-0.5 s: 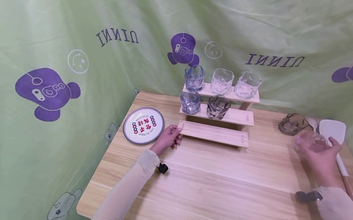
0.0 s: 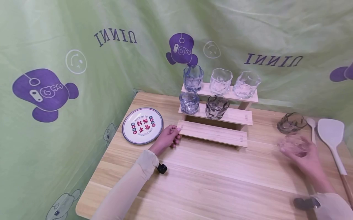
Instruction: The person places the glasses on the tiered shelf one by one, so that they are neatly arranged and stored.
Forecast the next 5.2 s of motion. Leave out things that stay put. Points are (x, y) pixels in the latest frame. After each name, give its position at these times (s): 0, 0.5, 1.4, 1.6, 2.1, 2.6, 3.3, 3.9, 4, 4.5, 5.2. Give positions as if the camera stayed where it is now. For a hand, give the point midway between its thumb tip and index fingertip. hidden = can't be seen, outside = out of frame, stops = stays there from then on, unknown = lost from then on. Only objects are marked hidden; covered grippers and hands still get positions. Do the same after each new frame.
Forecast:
pink glass: (295, 145) (289, 146) (283, 144) (279, 137) (260, 117) (245, 112) stops
smoky gray glass: (291, 123) (291, 123) (291, 123) (291, 123) (291, 123) (291, 123) (291, 123) (292, 124) (289, 125) (282, 127) (275, 130)

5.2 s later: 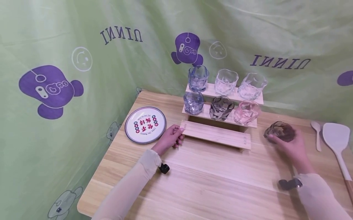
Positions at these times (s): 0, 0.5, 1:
smoky gray glass: (279, 133) (274, 137) (248, 135)
right hand: (280, 132) (273, 135) (250, 134)

